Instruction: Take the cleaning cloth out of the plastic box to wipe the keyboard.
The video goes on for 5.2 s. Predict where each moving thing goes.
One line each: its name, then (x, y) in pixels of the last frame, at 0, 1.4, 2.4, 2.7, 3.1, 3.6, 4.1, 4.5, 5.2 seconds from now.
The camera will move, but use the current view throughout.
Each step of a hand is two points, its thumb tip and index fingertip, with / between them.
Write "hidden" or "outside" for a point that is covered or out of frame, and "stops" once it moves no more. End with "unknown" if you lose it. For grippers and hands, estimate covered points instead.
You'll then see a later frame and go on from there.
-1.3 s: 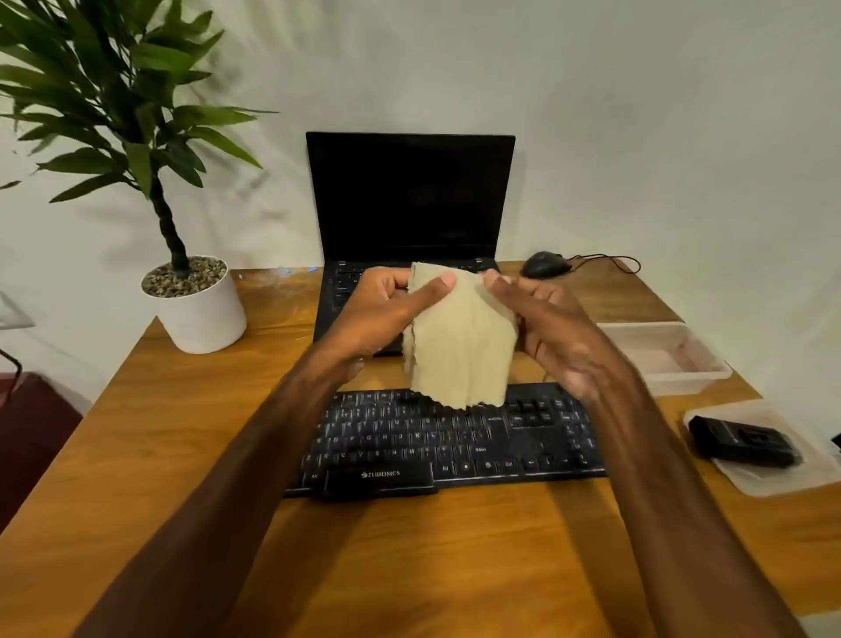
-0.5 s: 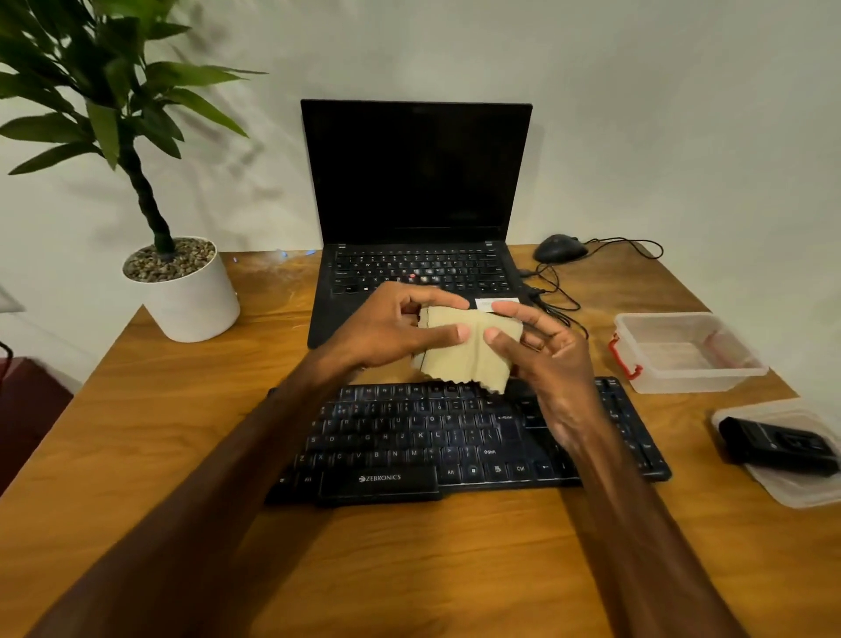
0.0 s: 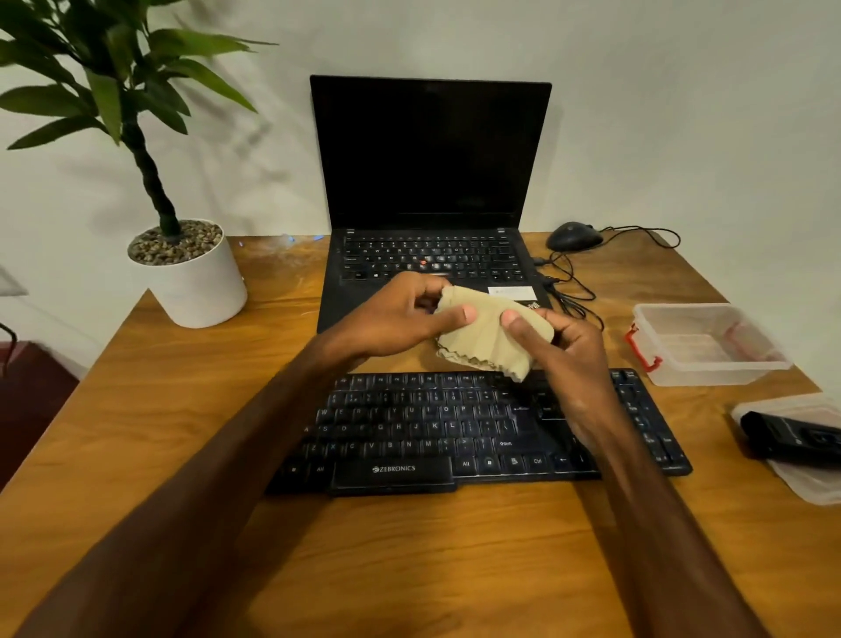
beige cleaning cloth: (489, 333) (479, 343) (287, 386) (311, 370) (314, 397) (316, 398) (320, 395) (334, 395) (384, 401)
left hand: (469, 314)/(471, 309) (452, 330)/(452, 304) (280, 500)/(244, 317) (284, 501)/(258, 321) (281, 497)/(261, 323) (278, 502)/(283, 339) (277, 496)/(304, 362) (277, 497)/(306, 369) (283, 506)/(309, 370)
right hand: (509, 322)/(505, 315) (479, 341)/(503, 309) (315, 382)/(263, 374) (326, 366)/(287, 362) (341, 386)/(292, 393) (350, 391)/(302, 396) (355, 392)/(303, 389) (367, 390)/(320, 388) (415, 400)/(366, 397)

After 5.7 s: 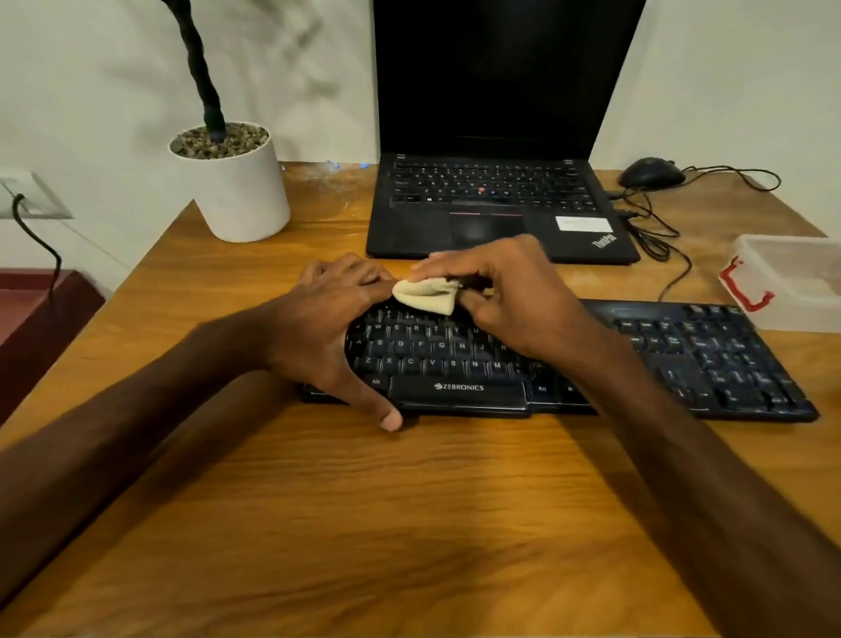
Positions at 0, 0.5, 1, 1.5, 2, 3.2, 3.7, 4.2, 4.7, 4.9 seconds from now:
beige cleaning cloth: (427, 293) (493, 317) (487, 314) (517, 320) (527, 311) (583, 326) (581, 331) (598, 309) (613, 322) (631, 328)
left hand: (395, 417)/(415, 292) (395, 417)/(419, 285) (394, 417)/(418, 285) (393, 417)/(417, 287) (394, 418)/(418, 285) (518, 420)/(509, 280) (520, 426)/(510, 294) stops
right hand: (462, 297)/(415, 268) (512, 311)/(467, 302) (487, 318)/(463, 304) (516, 323)/(493, 309) (531, 318)/(502, 298) (591, 336)/(552, 314) (605, 335)/(552, 313) (617, 324)/(577, 294) (635, 337)/(596, 302) (647, 344)/(608, 312)

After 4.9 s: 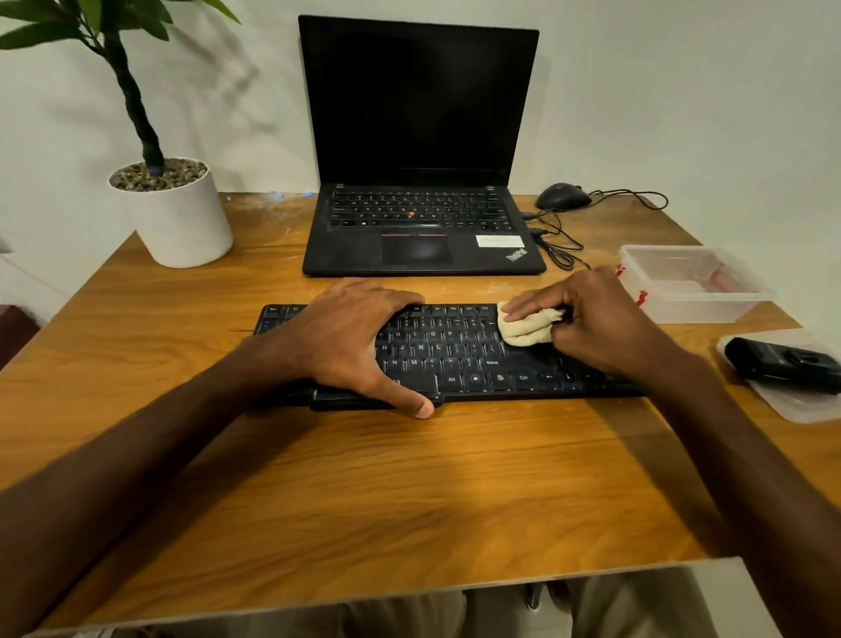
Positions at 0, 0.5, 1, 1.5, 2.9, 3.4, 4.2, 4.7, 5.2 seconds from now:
beige cleaning cloth: (528, 325) (528, 323) (557, 277) (531, 314) (559, 315) (604, 280) (581, 312) (610, 325) (580, 315)
left hand: (429, 411)/(428, 299) (498, 410)/(488, 300) (500, 407)/(474, 312) (500, 409)/(471, 315) (495, 406)/(482, 300) (490, 410)/(479, 300) (529, 406)/(513, 300) stops
right hand: (543, 338)/(508, 311) (554, 324)/(513, 306) (557, 286)/(538, 263) (547, 315)/(511, 305) (582, 318)/(542, 298) (623, 293)/(598, 258) (621, 321)/(580, 291) (647, 339)/(609, 309) (614, 320)/(580, 290)

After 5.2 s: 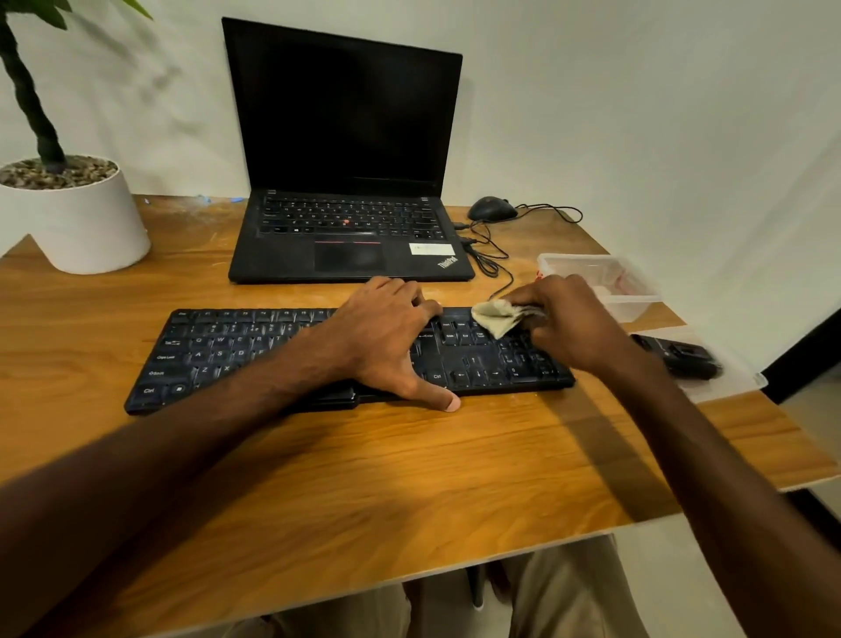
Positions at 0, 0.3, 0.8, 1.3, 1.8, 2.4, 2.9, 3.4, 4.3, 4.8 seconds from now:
beige cleaning cloth: (501, 316) (523, 316) (533, 309) (520, 320) (516, 303) (455, 332) (448, 328) (431, 327) (425, 329) (409, 319)
left hand: (453, 405)/(442, 304) (453, 403)/(441, 302) (455, 405)/(442, 302) (456, 405)/(439, 304) (455, 407)/(437, 304) (456, 408)/(433, 310) (455, 406)/(424, 315) (416, 412)/(403, 280) (246, 416)/(278, 301) (245, 409)/(276, 300)
right hand: (531, 319)/(501, 292) (552, 328)/(519, 305) (556, 327)/(535, 308) (538, 343)/(525, 324) (529, 326)/(517, 303) (462, 355)/(459, 313) (460, 349)/(452, 319) (444, 353)/(444, 307) (432, 347)/(442, 305) (412, 342)/(417, 310)

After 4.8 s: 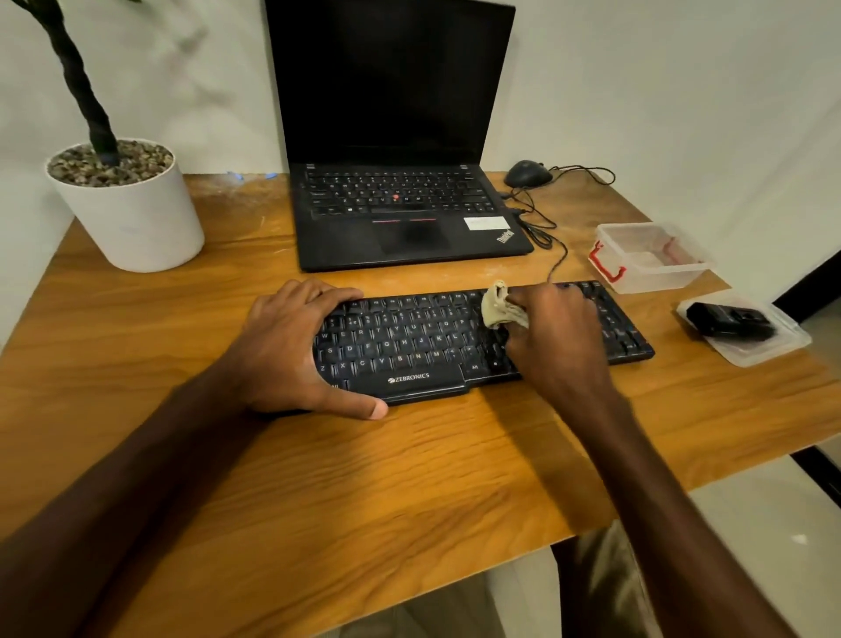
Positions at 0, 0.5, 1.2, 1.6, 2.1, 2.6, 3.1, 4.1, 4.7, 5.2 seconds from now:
beige cleaning cloth: (501, 306) (481, 312) (390, 327) (416, 321) (401, 332) (376, 337) (346, 341) (301, 342) (270, 391) (279, 400)
left hand: (382, 411)/(364, 294) (381, 411)/(362, 296) (382, 410)/(362, 296) (372, 334)/(360, 291) (284, 257)/(313, 261) (276, 254)/(299, 252) (239, 244)/(276, 244) (261, 245)/(305, 252) (303, 288)/(316, 276) (303, 289)/(316, 276)
right hand: (508, 329)/(507, 297) (494, 332)/(488, 305) (402, 347)/(400, 310) (430, 342)/(422, 310) (418, 356)/(404, 312) (391, 362)/(380, 313) (368, 362)/(348, 312) (315, 356)/(292, 320) (306, 399)/(265, 373) (322, 407)/(273, 373)

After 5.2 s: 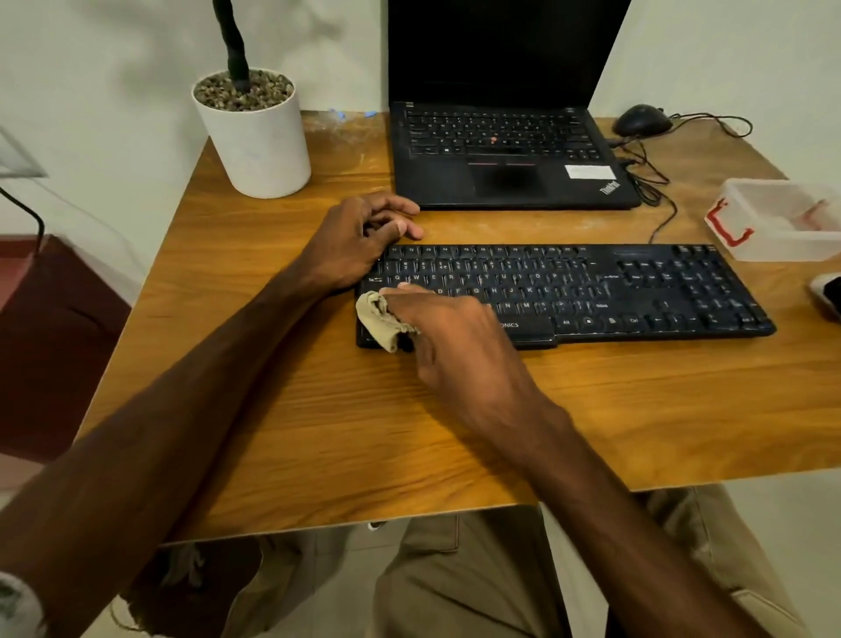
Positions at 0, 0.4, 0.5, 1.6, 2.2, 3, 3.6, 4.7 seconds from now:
beige cleaning cloth: (382, 320) (405, 319) (414, 337) (510, 335) (504, 318) (570, 333) (591, 311) (627, 325)
left hand: (403, 223)/(415, 212) (399, 230)/(414, 215) (398, 230)/(413, 214) (405, 230)/(418, 217) (503, 368)/(490, 237) (504, 370)/(498, 248) (499, 360)/(488, 242) (508, 362)/(493, 245)
right hand: (420, 331)/(379, 295) (444, 335)/(402, 295) (454, 365)/(411, 315) (540, 357)/(521, 310) (527, 334)/(512, 286) (591, 339)/(579, 299) (619, 329)/(604, 280) (656, 357)/(635, 305)

